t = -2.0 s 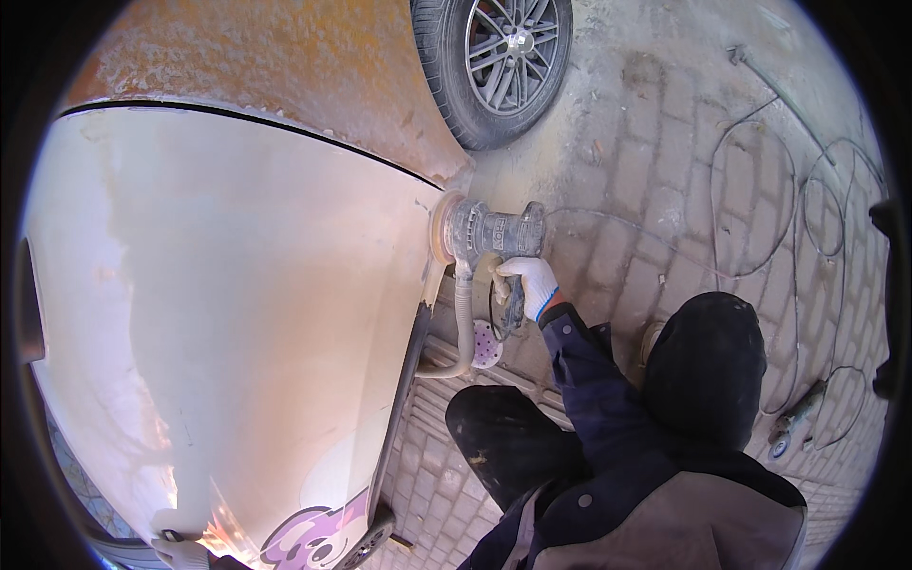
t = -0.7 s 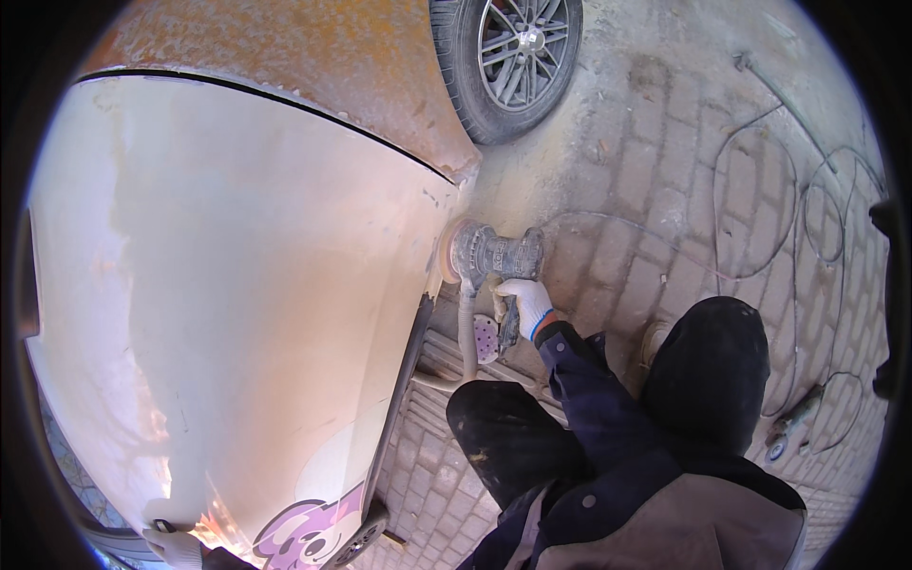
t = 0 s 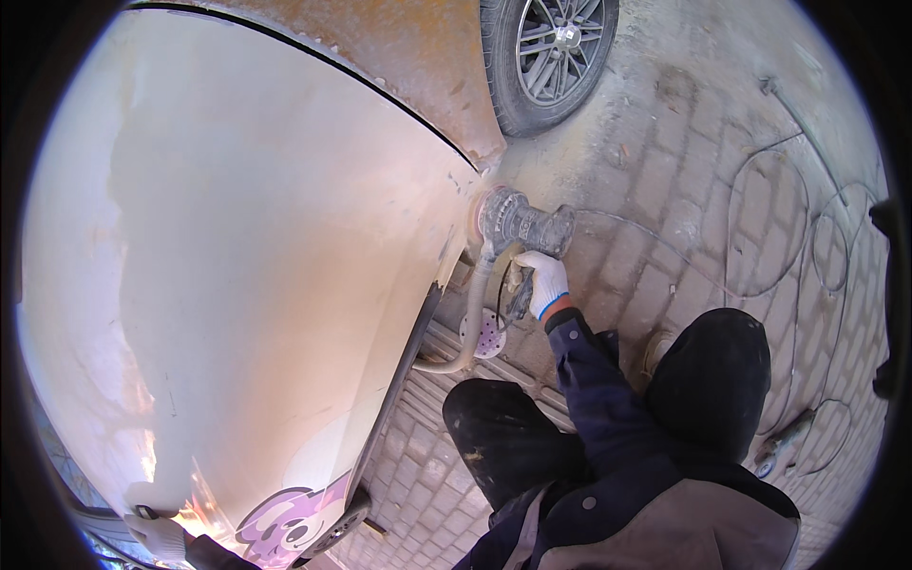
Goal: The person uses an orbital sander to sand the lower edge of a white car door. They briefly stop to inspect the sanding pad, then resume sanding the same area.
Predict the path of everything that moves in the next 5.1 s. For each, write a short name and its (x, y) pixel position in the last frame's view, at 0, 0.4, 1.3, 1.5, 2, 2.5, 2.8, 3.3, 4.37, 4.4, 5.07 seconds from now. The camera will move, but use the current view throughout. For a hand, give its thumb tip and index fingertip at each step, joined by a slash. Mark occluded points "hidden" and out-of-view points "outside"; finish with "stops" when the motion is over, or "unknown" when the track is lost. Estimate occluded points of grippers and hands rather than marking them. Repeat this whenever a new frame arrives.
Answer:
grey orbital sander: (522, 227) (526, 219) (526, 217) (523, 224) (526, 216) (511, 245) (501, 268) (491, 279) (500, 269) (504, 267) (530, 259)
purple perforated sanding disc: (475, 214) (480, 199) (479, 197) (475, 208) (478, 201) (464, 228) (455, 249) (448, 262) (453, 254) (456, 252) (459, 318)
right hand: (521, 254)/(514, 255) (523, 248)/(515, 250) (522, 245)/(516, 245) (519, 251)/(513, 251) (523, 245)/(517, 246) (507, 274)/(503, 271) (494, 297)/(492, 299) (484, 310)/(483, 310) (498, 297)/(497, 298) (499, 293)/(498, 294) (528, 280)/(524, 282)

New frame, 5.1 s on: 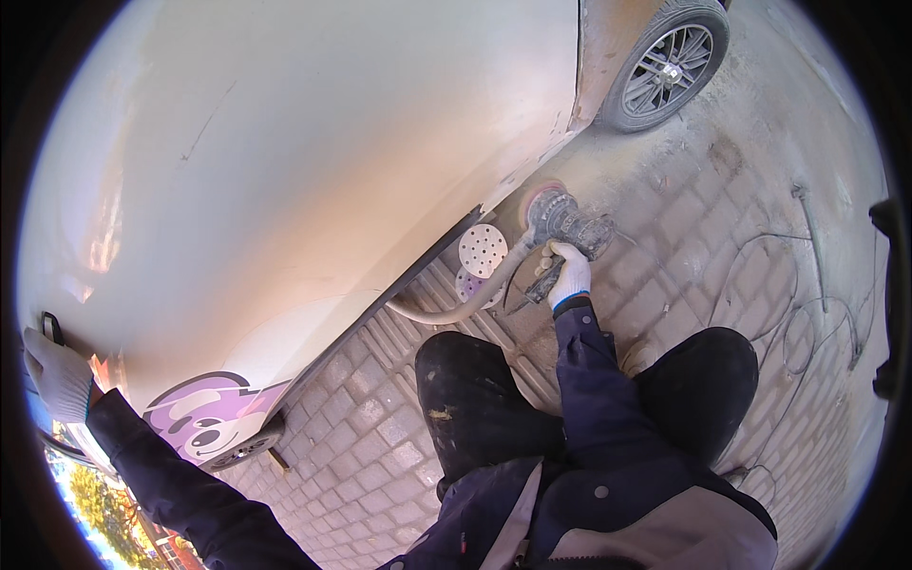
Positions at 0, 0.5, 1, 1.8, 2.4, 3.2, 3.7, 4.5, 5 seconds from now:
grey orbital sander: (566, 225) (589, 242) (599, 272) (623, 258) (600, 232) (621, 236) (615, 239) (623, 240) (614, 235)
purple perforated sanding disc: (483, 249) (483, 249) (482, 248) (509, 242) (509, 225) (502, 223) (520, 222) (537, 233) (517, 224)
right hand: (557, 242)/(551, 243) (584, 263)/(576, 266) (598, 302)/(599, 296) (642, 296)/(619, 284) (633, 283)/(594, 274) (651, 295)/(599, 263) (644, 295)/(586, 274) (634, 295)/(577, 266) (631, 293)/(579, 267)

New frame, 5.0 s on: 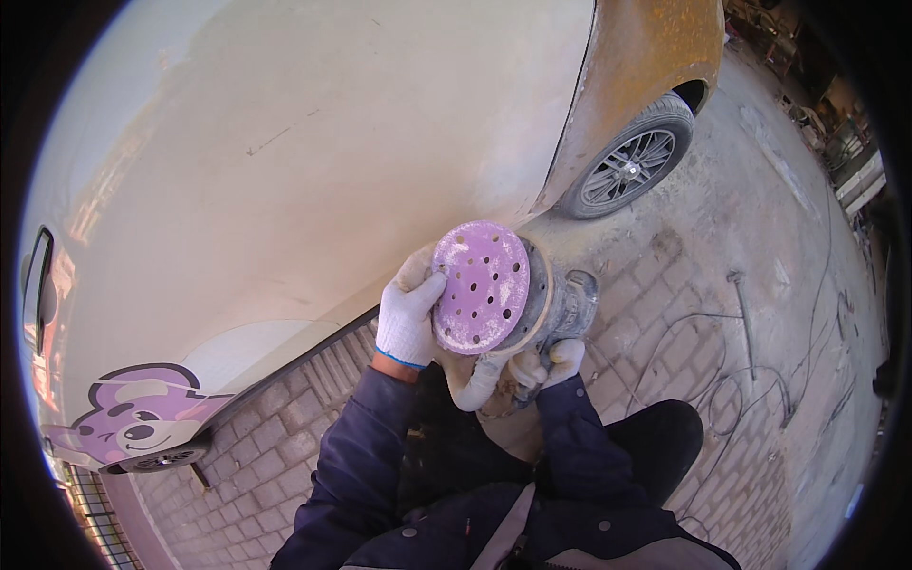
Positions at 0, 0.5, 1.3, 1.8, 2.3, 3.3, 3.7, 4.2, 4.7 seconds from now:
grey orbital sander: (559, 306) (559, 306) (565, 309) (560, 310) (470, 315) (478, 279) (475, 282) (466, 282) (458, 288)
purple perforated sanding disc: (480, 288) (488, 289) (495, 293) (497, 300) (403, 297) (446, 243) (445, 242) (439, 242) (428, 249)
left hand: (442, 273)/(451, 242) (447, 269)/(454, 241) (454, 270)/(457, 243) (455, 279)/(451, 246) (383, 285)/(414, 255) unknown
right hand: (568, 355)/(526, 330) (568, 353)/(525, 328) (569, 354)/(524, 336) (570, 357)/(523, 337) (491, 363)/(484, 313) (472, 308)/(466, 304) (464, 305)/(460, 304) (452, 307)/(451, 309) (444, 313)/(442, 314)

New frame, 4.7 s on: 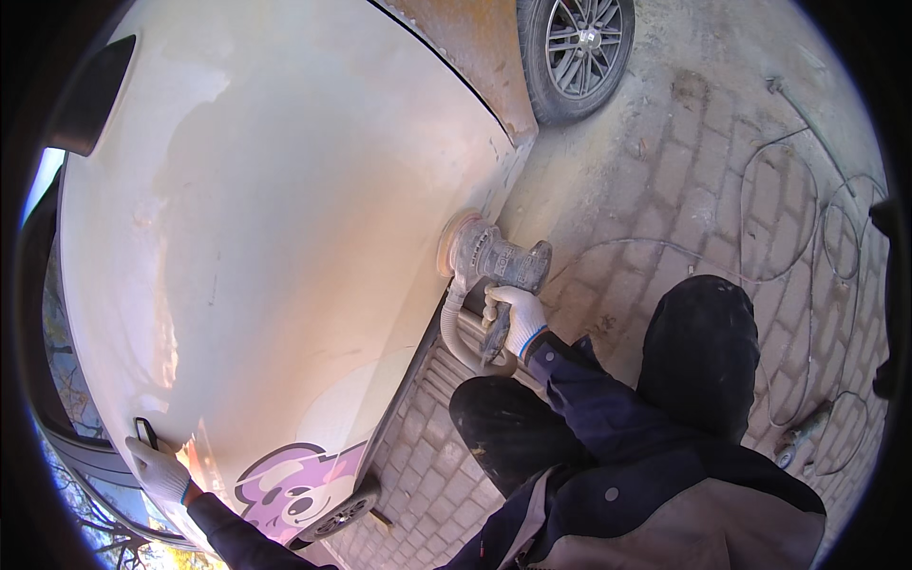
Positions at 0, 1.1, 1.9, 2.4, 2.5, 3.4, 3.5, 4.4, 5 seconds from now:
grey orbital sander: (494, 258) (497, 260) (527, 246) (522, 255) (522, 254) (515, 259) stops
purple perforated sanding disc: (445, 241) (449, 246) (484, 236) (484, 240) (482, 241) (475, 248) (475, 248) (480, 246) (477, 256)
right hand: (494, 289)/(493, 290) (498, 294)/(494, 292) (525, 273)/(525, 272) (519, 285)/(520, 283) (519, 285)/(520, 283) (513, 292)/(515, 290) (513, 293)/(516, 290) (519, 289)/(521, 287) (521, 297)/(521, 293)

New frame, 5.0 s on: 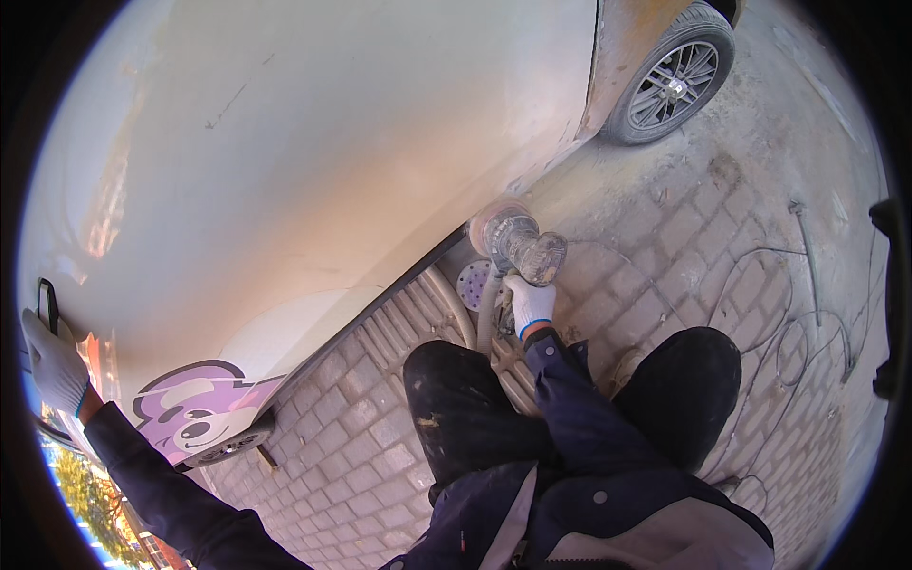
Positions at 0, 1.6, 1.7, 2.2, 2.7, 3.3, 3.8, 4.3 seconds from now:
grey orbital sander: (519, 245) (515, 251) (514, 249) (514, 250) (513, 250) (539, 231) (549, 224) (547, 224)
purple perforated sanding disc: (480, 221) (479, 225) (478, 224) (478, 225) (478, 225) (502, 206) (511, 196) (510, 198)
right hand: (508, 278)/(509, 274) (505, 283)/(506, 283) (504, 282)/(506, 283) (505, 282)/(507, 285) (504, 283)/(507, 284) (529, 260)/(528, 259) (538, 251)/(536, 252) (539, 251)/(535, 253)

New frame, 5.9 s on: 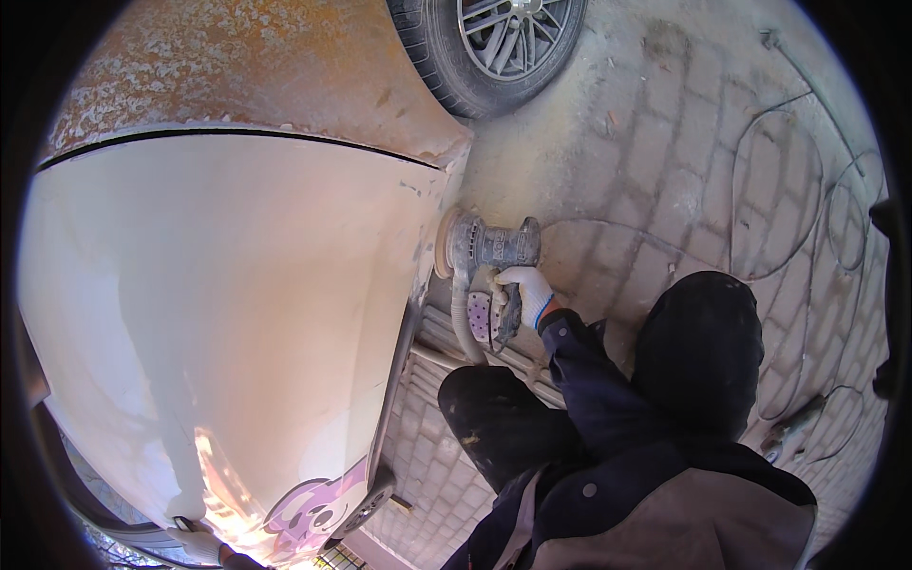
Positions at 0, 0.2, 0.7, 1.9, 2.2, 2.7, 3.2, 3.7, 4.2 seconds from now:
grey orbital sander: (489, 245) (496, 219) (495, 224) (493, 236) (500, 214) (499, 214) (493, 232) stops
purple perforated sanding disc: (439, 242) (438, 210) (442, 216) (450, 232) (456, 208) (456, 208) (450, 229) (449, 237) (442, 230)
left hand: (184, 521)/(164, 524) (184, 523)/(166, 527) (176, 521)/(164, 524) (169, 530)/(175, 524) (171, 532)/(177, 525) (173, 531)/(182, 525) (176, 531)/(182, 525) (175, 521)/(167, 528) (178, 518)/(161, 521)
right hand: (499, 275)/(493, 278) (504, 256)/(495, 258) (505, 258)/(497, 261) (510, 261)/(498, 265) (516, 246)/(503, 248) (517, 244)/(502, 247) (510, 256)/(497, 261) (504, 268)/(492, 273) (503, 266)/(494, 271)

